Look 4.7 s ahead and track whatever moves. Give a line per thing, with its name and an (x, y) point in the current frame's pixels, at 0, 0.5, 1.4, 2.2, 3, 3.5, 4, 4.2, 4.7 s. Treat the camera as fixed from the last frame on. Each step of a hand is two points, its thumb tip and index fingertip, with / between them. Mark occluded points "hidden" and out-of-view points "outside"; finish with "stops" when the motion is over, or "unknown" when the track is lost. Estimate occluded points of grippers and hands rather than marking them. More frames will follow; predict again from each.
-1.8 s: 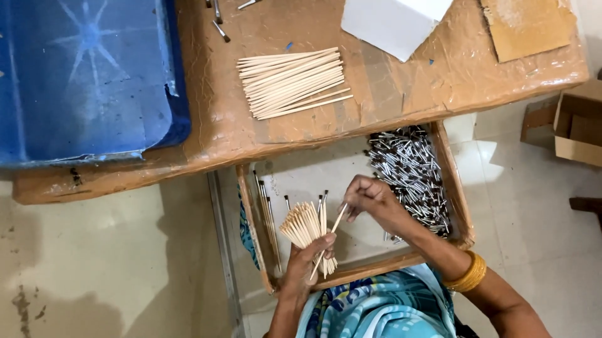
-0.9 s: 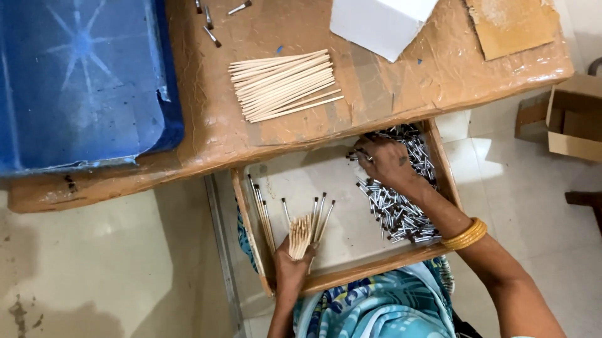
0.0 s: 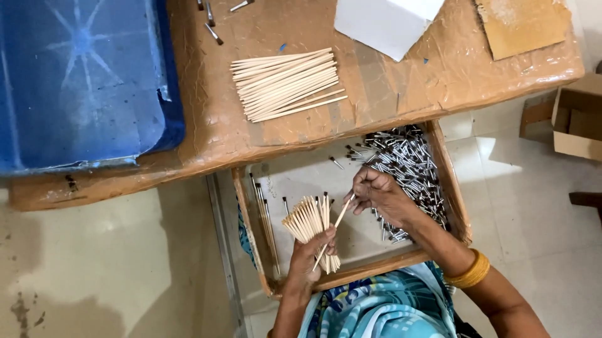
bundle of wooden sticks: (312, 230) (316, 239) (320, 238) (314, 236) (298, 239) (309, 230) (330, 245) (323, 246) (303, 237)
wooden brush handle: hidden hidden hidden hidden hidden (327, 235) (339, 225) (341, 229) (346, 239)
left hand: (330, 231)/(331, 227) (320, 248)/(314, 229) (336, 249)/(332, 234) (333, 240)/(332, 234) (313, 246)/(308, 235) (326, 231)/(326, 226) (340, 244)/(331, 234) (331, 255)/(322, 237) (321, 243)/(315, 230)
right hand: (358, 185)/(357, 189) (352, 179)/(349, 169) (354, 190)/(350, 190) (360, 196)/(358, 200) (356, 164)/(346, 151) (356, 181)/(353, 184) (350, 200)/(349, 206) (348, 192)/(347, 187) (345, 187)/(345, 188)

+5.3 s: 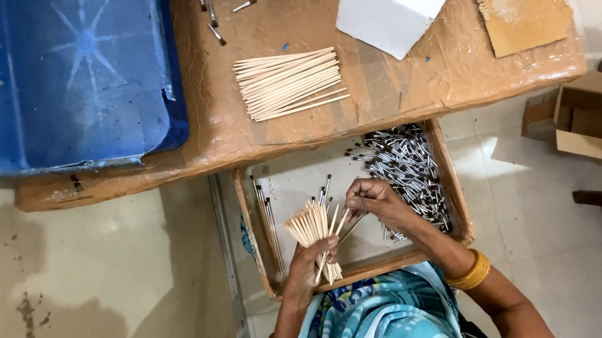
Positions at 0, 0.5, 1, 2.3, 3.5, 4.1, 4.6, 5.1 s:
bundle of wooden sticks: (313, 237) (312, 242) (302, 233) (326, 239) (309, 241) (308, 237) (312, 236) (352, 247)
wooden brush handle: hidden hidden hidden hidden hidden (326, 239) (332, 240) (338, 225)
left hand: (333, 239)/(330, 232) (314, 246)/(310, 233) (315, 241)/(310, 233) (330, 245)/(327, 228) (323, 243)/(316, 236) (328, 238)/(325, 233) (330, 237)/(329, 233) (346, 257)/(348, 235)
right hand: (350, 203)/(350, 205) (358, 177)/(353, 164) (362, 157)/(358, 151) (356, 186)/(352, 178) (356, 176)/(350, 162) (347, 188)/(345, 192) (350, 196)/(350, 199) (369, 161)/(368, 154)

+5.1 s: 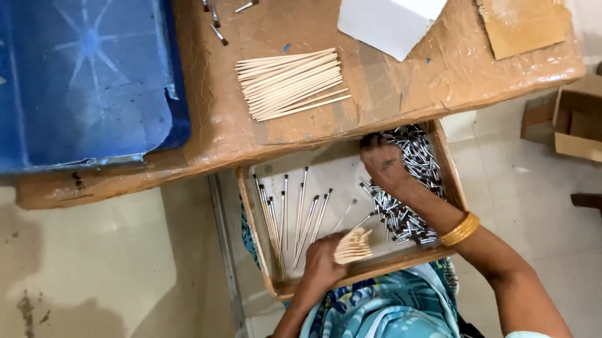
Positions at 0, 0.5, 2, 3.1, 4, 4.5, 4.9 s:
bundle of wooden sticks: (353, 246) (304, 230) (304, 234) (312, 243) (312, 232) (312, 232) (328, 242)
wooden brush handle: hidden hidden (319, 226) (335, 225) (359, 244) stops
left hand: (346, 255)/(348, 233) (321, 235)/(316, 226) (321, 236)/(314, 225) (325, 246)/(321, 235) (328, 231)/(330, 226) (334, 232)/(333, 225) (332, 248)/(326, 232)
right hand: (369, 159)/(368, 152) (364, 153)/(363, 146) (365, 159)/(365, 153) (358, 172)/(352, 167) (354, 188)/(350, 191) (352, 193)/(352, 198) (356, 178)/(351, 173)

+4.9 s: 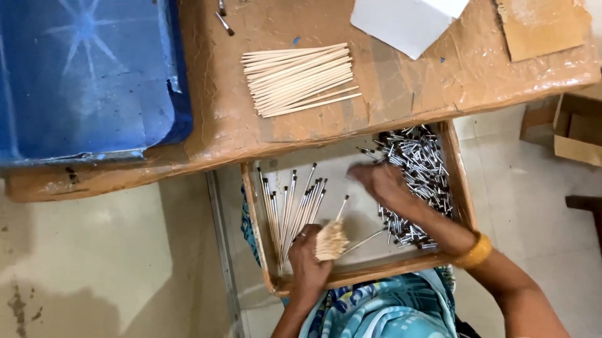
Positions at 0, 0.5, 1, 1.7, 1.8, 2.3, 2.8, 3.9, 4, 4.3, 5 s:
bundle of wooden sticks: (330, 241) (312, 235) (320, 235) (308, 240) (307, 237) (319, 235) (329, 233) (306, 235) (308, 234) (312, 235) (335, 239)
wooden brush handle: hidden (328, 237) (337, 239) (339, 226) (339, 226) hidden hidden hidden hidden hidden hidden
wooden brush handle: hidden hidden hidden hidden hidden (338, 237) (344, 215) hidden hidden hidden hidden
wooden brush handle: hidden hidden hidden hidden hidden hidden hidden hidden hidden (329, 231) (346, 220)
left hand: (334, 248)/(328, 231) (330, 236)/(327, 228) (339, 235)/(338, 228) (324, 249)/(318, 235) (322, 245)/(317, 233) (335, 234)/(338, 228) (335, 239)/(332, 225) (323, 236)/(320, 227) (327, 235)/(322, 225) (330, 236)/(326, 224) (339, 245)/(338, 229)
right hand: (361, 178)/(355, 172) (358, 170)/(359, 168) (361, 195)/(359, 200) (378, 165)/(375, 151) (369, 161)/(370, 153) (362, 191)/(360, 195) (357, 199)/(352, 197) (367, 178)/(366, 171) (368, 179)/(364, 171) (361, 182)/(360, 184) (353, 201)/(353, 206)

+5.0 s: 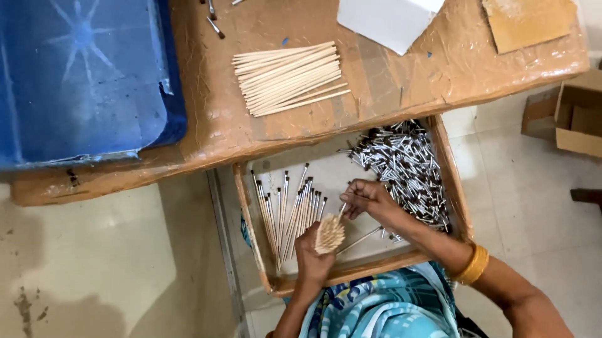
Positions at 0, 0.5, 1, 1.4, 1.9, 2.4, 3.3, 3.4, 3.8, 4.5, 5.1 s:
bundle of wooden sticks: (328, 235) (302, 239) (305, 231) (311, 232) (305, 240) (306, 235) (324, 241) (338, 250) (300, 244) (304, 238) (302, 246)
wooden brush handle: hidden hidden (323, 232) (338, 224) hidden hidden hidden hidden hidden hidden hidden
wooden brush handle: hidden hidden hidden hidden hidden (323, 239) (338, 222) (338, 225) (330, 231) hidden hidden
wooden brush handle: hidden hidden hidden hidden hidden hidden hidden hidden hidden (323, 243) (334, 238)
left hand: (333, 241)/(331, 225) (319, 245)/(314, 243) (320, 230)/(321, 223) (332, 235)/(329, 227) (320, 248)/(316, 239) (323, 234)/(322, 229) (332, 243)/(330, 231) (335, 249)/(331, 236) (314, 249)/(308, 239) (324, 239)/(320, 232) (316, 249)/(310, 236)
right hand: (345, 197)/(346, 202) (350, 163)/(345, 151) (351, 176)/(349, 176) (348, 197)/(348, 202) (359, 178)/(357, 161) (346, 187)/(343, 190) (343, 207)/(343, 211) (343, 208)/(344, 213) (361, 196)/(358, 186) (343, 199)/(344, 203) (357, 177)/(352, 162)

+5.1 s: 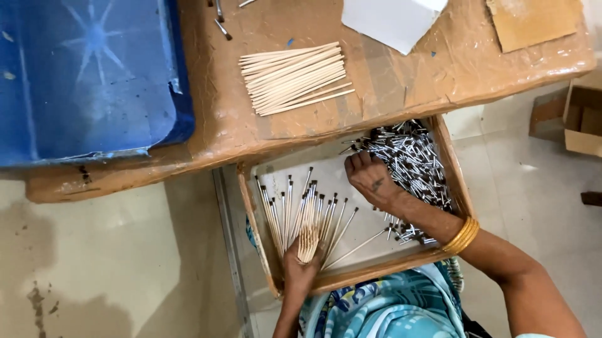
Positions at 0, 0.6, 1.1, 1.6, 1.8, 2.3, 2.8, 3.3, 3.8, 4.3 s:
bundle of wooden sticks: (308, 243) (311, 237) (311, 244) (306, 240) (308, 238) (317, 244) (302, 237) (307, 236) (330, 242) (298, 237)
wooden brush handle: hidden hidden hidden hidden hidden hidden (319, 238) (327, 239) (336, 217) hidden
left hand: (321, 247)/(316, 233) (327, 237)/(329, 230) (321, 250)/(318, 236) (326, 240)/(324, 233) (326, 237)/(327, 229) (325, 250)/(324, 236) (320, 236)/(319, 230) (326, 234)/(327, 226) (332, 244)/(327, 228) (316, 241)/(309, 228)
right hand: (362, 175)/(356, 160) (351, 191)/(350, 196) (353, 183)/(351, 173) (341, 191)/(340, 194) (348, 193)/(344, 198) (353, 191)/(345, 186) (340, 190)/(339, 189) (346, 196)/(346, 201) (342, 197)/(342, 201) (344, 166)/(343, 159)

